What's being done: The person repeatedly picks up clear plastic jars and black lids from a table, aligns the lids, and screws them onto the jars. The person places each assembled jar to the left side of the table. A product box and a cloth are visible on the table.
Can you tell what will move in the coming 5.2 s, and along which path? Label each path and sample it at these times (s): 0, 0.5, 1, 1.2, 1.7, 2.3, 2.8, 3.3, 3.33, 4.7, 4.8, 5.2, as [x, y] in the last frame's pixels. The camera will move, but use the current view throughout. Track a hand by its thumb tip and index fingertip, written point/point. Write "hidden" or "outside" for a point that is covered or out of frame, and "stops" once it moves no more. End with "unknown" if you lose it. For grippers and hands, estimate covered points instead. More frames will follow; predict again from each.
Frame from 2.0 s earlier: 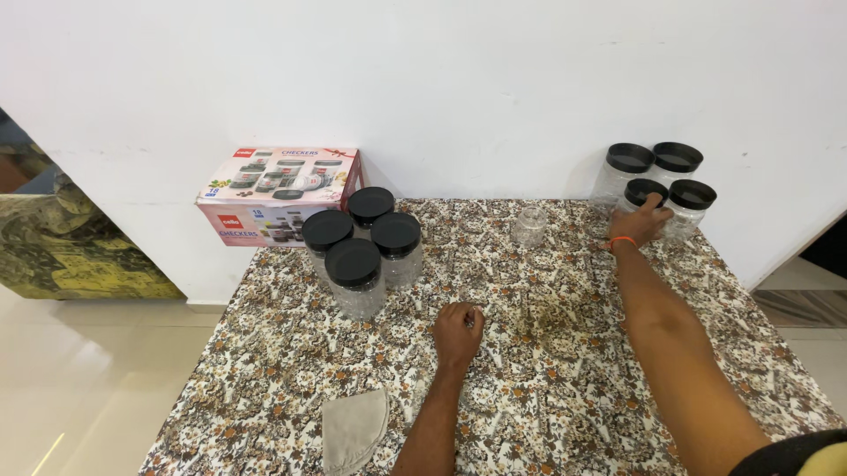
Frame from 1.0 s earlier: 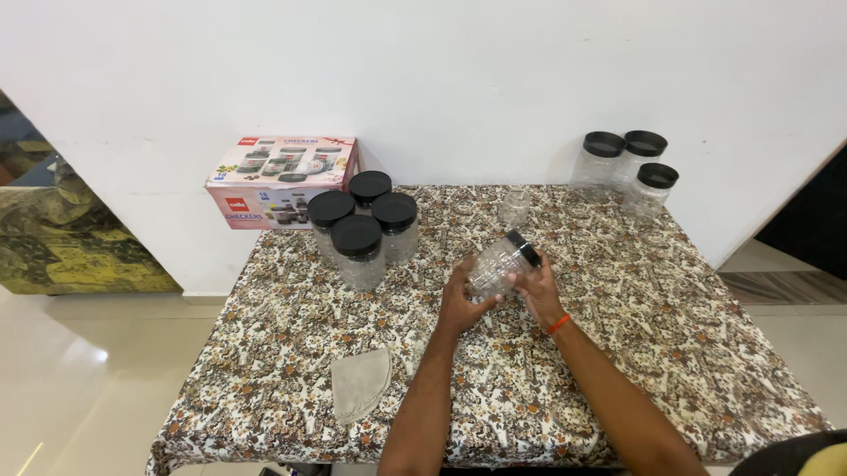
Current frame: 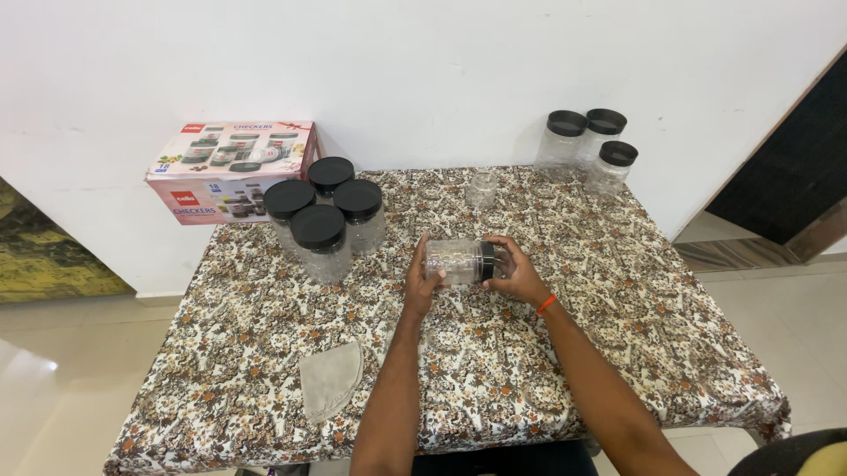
right hand: [481, 286]/[486, 242] [488, 275]/[484, 249] [501, 253]/[487, 266] [500, 252]/[484, 264] [500, 251]/[487, 271] [488, 275]/[484, 251] [490, 268]/[485, 250] [491, 266]/[488, 241] [493, 262]/[489, 242] [485, 278]/[484, 246] [483, 273]/[484, 247] [484, 255]/[482, 242]

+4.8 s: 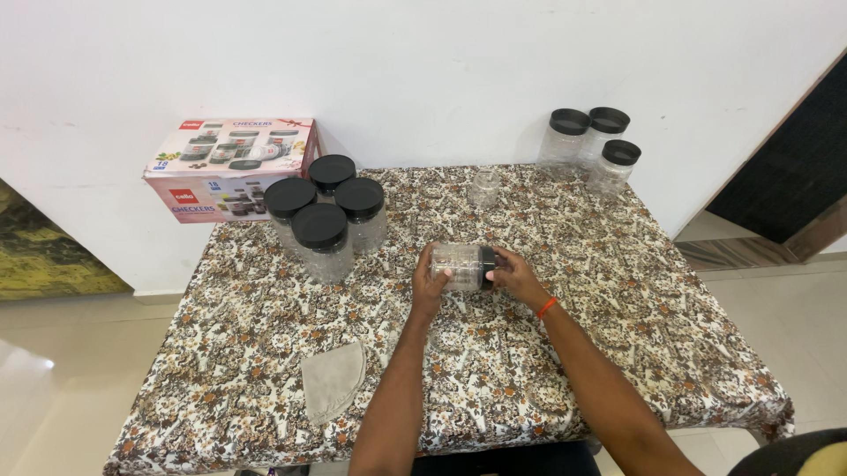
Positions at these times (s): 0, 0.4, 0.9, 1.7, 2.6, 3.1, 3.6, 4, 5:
small clear jar with black lid: [463, 266] [470, 260] [569, 211] [587, 219] [595, 217] [593, 218] [588, 219] [542, 220] [448, 248]
large clear plastic jar: [561, 143] [561, 143] [561, 143] [569, 134] [544, 130] [461, 205] [472, 213] [456, 222] [441, 247]
large black jar lid: [569, 120] [569, 120] [569, 120] [578, 110] [585, 121] [465, 232] [475, 241] [485, 253] [484, 248]
left hand: [449, 269]/[437, 242] [457, 267]/[440, 240] [496, 256]/[474, 227] [580, 154]/[537, 121] [550, 168]/[584, 111] [444, 245]/[477, 232] [458, 249]/[504, 238] [463, 238]/[482, 197] [455, 263]/[464, 228]
right hand: [487, 275]/[487, 248] [487, 256]/[485, 243] [600, 208]/[580, 210] [613, 223]/[593, 229] [620, 225]/[601, 223] [621, 223]/[602, 224] [614, 222]/[600, 227] [556, 232]/[562, 213] [477, 274]/[481, 220]

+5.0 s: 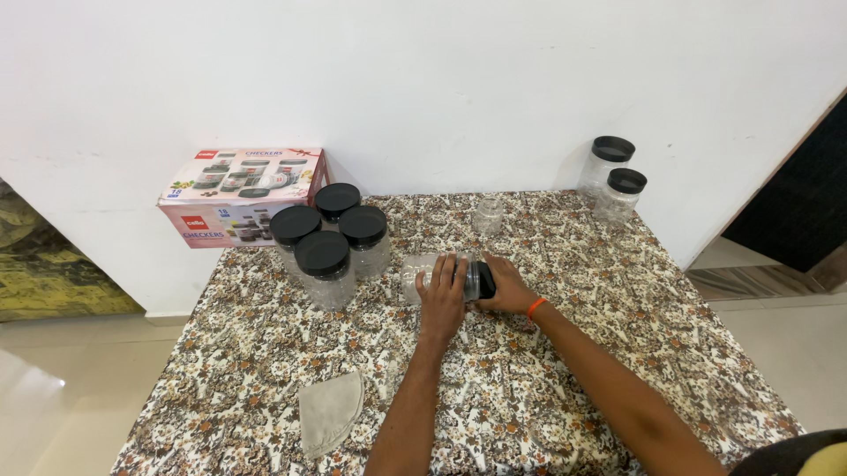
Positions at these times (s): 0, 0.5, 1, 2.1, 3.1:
left hand: [455, 294]/[463, 260] [456, 296]/[462, 262] [460, 305]/[467, 269] [473, 310]/[474, 270] [463, 299]/[473, 269]
right hand: [477, 306]/[482, 251] [486, 308]/[496, 253] [488, 309]/[497, 254] [499, 281]/[500, 276] [488, 305]/[498, 258]

